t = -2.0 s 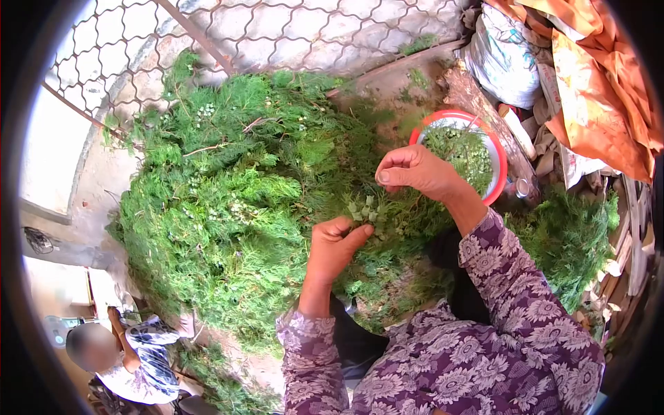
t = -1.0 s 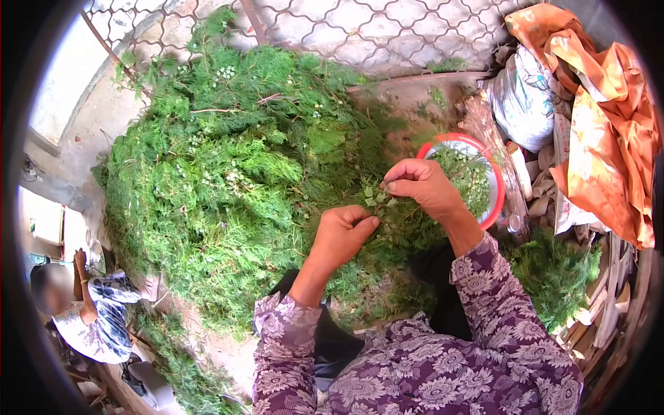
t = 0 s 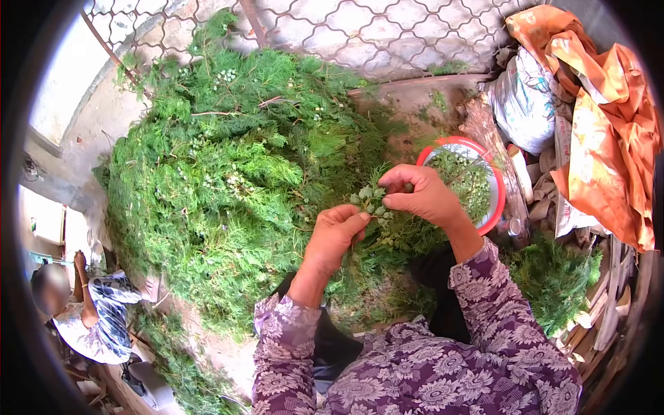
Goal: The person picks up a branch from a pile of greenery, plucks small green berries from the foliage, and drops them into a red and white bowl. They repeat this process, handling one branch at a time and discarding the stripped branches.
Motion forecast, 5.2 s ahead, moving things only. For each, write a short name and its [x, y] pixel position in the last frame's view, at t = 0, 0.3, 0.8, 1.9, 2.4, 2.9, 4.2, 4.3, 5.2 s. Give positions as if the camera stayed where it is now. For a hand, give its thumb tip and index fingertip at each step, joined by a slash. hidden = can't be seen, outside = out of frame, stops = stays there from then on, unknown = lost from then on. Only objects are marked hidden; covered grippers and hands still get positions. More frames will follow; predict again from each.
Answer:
green conifer branch with berries: [382, 212] [385, 214] [383, 213] [386, 218] [369, 212] [370, 213] [360, 204] stops
handful of small green berries: [418, 173] [420, 174] [423, 177] hidden hidden hidden [419, 202] [418, 201] [415, 185]
left hand: [367, 212]/[366, 222] [372, 217]/[369, 227] [363, 217]/[361, 226] [365, 219]/[363, 226] [349, 209]/[350, 212] [352, 207]/[351, 212] [329, 198]/[332, 207] [333, 198]/[336, 207] [335, 198]/[336, 207]
right hand: [388, 199]/[386, 186] [386, 200]/[384, 191] [421, 162]/[418, 160] [399, 177]/[400, 171] [397, 189]/[394, 188] [382, 210]/[379, 198] [402, 190]/[398, 190] [391, 197]/[385, 196] [404, 176]/[403, 172]

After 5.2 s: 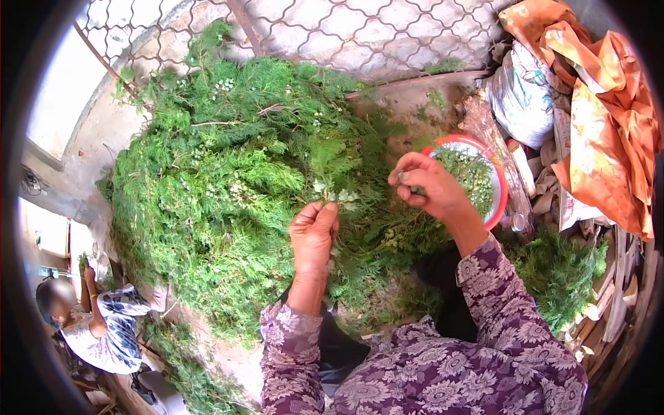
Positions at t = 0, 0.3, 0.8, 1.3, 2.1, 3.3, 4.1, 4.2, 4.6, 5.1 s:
green conifer branch with berries: [361, 210] [364, 212] [369, 215] [368, 216] [388, 217] [388, 217] [367, 208] [365, 209] [365, 214] [359, 212]
handful of small green berries: [413, 187] [409, 205] [407, 195] [405, 185] hidden hidden hidden hidden hidden hidden
left hand: [334, 203]/[335, 212] [343, 205]/[343, 215] [352, 205]/[350, 216] [349, 207]/[347, 220] [372, 206]/[373, 213] [355, 191]/[359, 192] [356, 195]/[350, 215] [356, 195]/[350, 215] [342, 192]/[346, 200] [343, 194]/[347, 200]
right hand: [402, 178]/[400, 174] [390, 186]/[388, 187] [370, 205]/[371, 200] [410, 168]/[401, 167] [387, 199]/[391, 209] [484, 155]/[481, 149] [370, 231]/[377, 225] [369, 230]/[375, 222] [393, 201]/[389, 190] [360, 232]/[357, 219]

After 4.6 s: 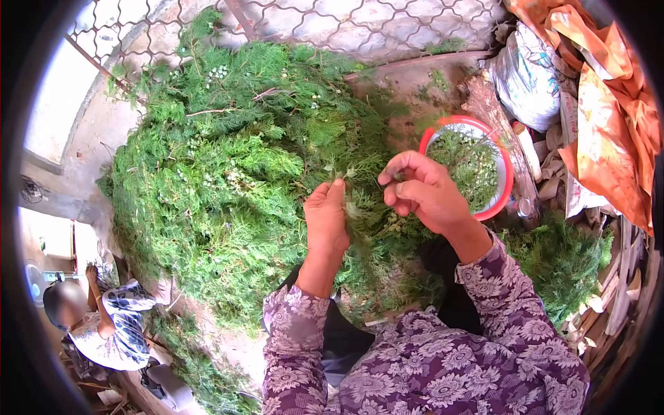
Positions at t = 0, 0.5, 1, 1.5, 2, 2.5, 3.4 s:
left hand: [340, 178]/[345, 186] [341, 180]/[347, 186] [337, 180]/[341, 191] [327, 182]/[330, 198] [332, 183]/[330, 204] [343, 185]/[340, 203] [346, 187]/[349, 198]
right hand: [396, 188]/[391, 176] [361, 222]/[357, 207] [369, 237]/[366, 240] [386, 207]/[381, 207] [360, 231]/[363, 217] [385, 185]/[380, 190] [364, 188]/[365, 185]

